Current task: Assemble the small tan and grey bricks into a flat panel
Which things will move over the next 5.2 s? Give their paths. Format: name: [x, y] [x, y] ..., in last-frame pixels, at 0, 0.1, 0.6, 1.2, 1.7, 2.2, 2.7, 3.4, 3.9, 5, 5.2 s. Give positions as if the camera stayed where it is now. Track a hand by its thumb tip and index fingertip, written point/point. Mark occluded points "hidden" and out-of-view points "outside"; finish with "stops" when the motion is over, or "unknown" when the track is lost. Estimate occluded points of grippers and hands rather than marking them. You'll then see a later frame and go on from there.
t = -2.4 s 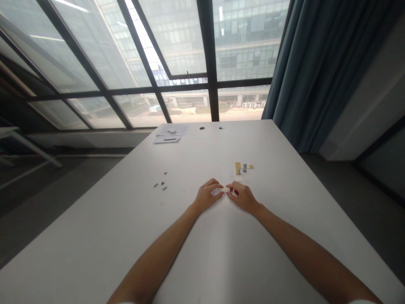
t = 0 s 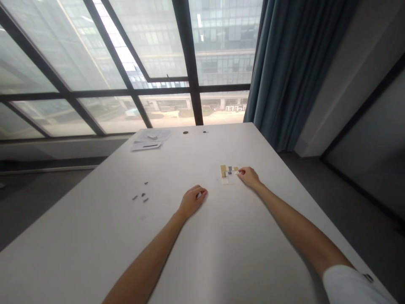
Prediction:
left hand: [206, 192]/[207, 194] [206, 192]/[207, 195] [206, 193]/[208, 195] [206, 193]/[208, 195] [205, 192]/[207, 195] [204, 194]/[206, 197] [206, 195]/[207, 198] [206, 195]/[207, 198] [205, 194]/[207, 196] [138, 201]/[133, 202] [137, 203]/[134, 202]
right hand: [239, 175]/[239, 172] [239, 175]/[239, 172] [239, 175]/[238, 174] [237, 174]/[238, 174] [230, 169]/[230, 178] [210, 199]/[211, 201] [211, 199]/[211, 201] [211, 199]/[212, 201] stops

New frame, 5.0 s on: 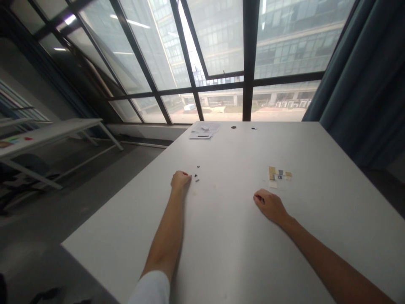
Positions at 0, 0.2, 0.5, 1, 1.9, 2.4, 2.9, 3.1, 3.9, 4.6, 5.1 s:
narrow grey brick: [190, 176] [190, 175] [201, 168] [252, 192] [254, 191] stops
left hand: [191, 178]/[188, 177] [190, 179]/[188, 178] [200, 170]/[199, 170] [248, 192]/[249, 192] [250, 192]/[252, 191] stops
right hand: [257, 197]/[256, 201] [256, 196]/[256, 201] [256, 196]/[255, 200] [257, 195]/[253, 191] [256, 193]/[254, 194] [256, 193]/[254, 194] [256, 193]/[254, 194] [256, 193]/[254, 194] [256, 191]/[253, 191] stops

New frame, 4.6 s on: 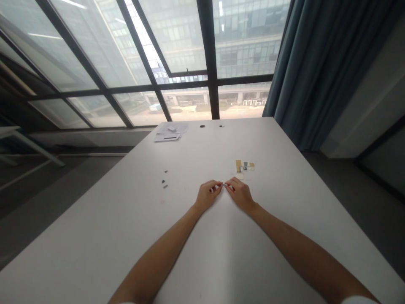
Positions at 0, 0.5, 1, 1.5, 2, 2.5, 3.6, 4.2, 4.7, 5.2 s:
narrow grey brick: [223, 184] [223, 185] [223, 185] [224, 185] [223, 185] [249, 166] [246, 174] stops
right hand: [227, 186]/[225, 186] [227, 186]/[225, 186] [226, 187]/[224, 187] [226, 187]/[224, 187] [227, 186]/[225, 186] [251, 167]/[250, 166] [249, 175]/[248, 175] [249, 175]/[248, 175] [249, 174]/[248, 175] [242, 172]/[242, 179]

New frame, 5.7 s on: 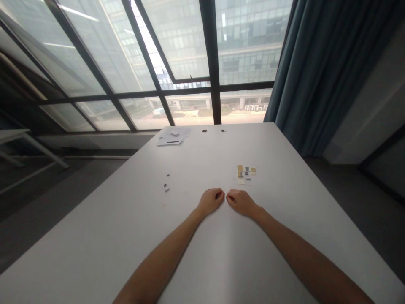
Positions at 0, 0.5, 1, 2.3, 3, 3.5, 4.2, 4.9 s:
narrow grey brick: [167, 190] [167, 190] [167, 190] [167, 190] [167, 190] [198, 180] [225, 191] [225, 192]
left hand: [223, 195]/[223, 199] [223, 195]/[224, 199] [223, 194]/[224, 198] [165, 192]/[164, 189] [168, 192]/[168, 190] [198, 181]/[200, 180] [224, 189]/[224, 192] [223, 194]/[224, 192]
right hand: [229, 197]/[230, 202] [229, 197]/[230, 202] [229, 197]/[230, 201] [230, 197]/[231, 203] [230, 197]/[231, 202] [230, 197]/[231, 202] [228, 194]/[226, 193] [230, 193]/[227, 194]

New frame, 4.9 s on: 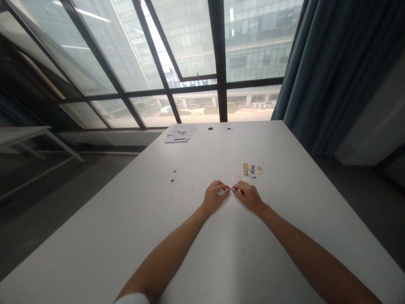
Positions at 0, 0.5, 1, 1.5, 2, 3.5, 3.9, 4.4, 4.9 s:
narrow grey brick: [231, 188] [231, 188] [231, 188] [231, 189] [231, 188] [257, 171] [254, 180] stops
right hand: [235, 190]/[233, 191] [235, 190]/[233, 191] [235, 190]/[233, 190] [235, 190]/[233, 191] [235, 190]/[233, 191] [259, 173]/[258, 173] [258, 181]/[257, 181] stops

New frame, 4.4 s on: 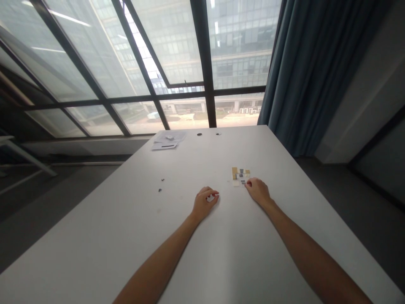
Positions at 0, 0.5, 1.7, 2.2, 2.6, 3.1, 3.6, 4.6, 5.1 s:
left hand: [217, 196]/[218, 194] [219, 196]/[220, 194] [220, 196]/[220, 197] [219, 194]/[219, 198] [219, 194]/[219, 197] [217, 193]/[220, 198] [220, 198]/[219, 205] [221, 199]/[223, 203] [165, 178]/[167, 175]
right hand: [247, 184]/[248, 186] [246, 184]/[247, 186] [246, 183]/[247, 185] [245, 183]/[247, 185] [246, 183]/[247, 185] [242, 183]/[242, 188] [225, 200]/[223, 200] stops

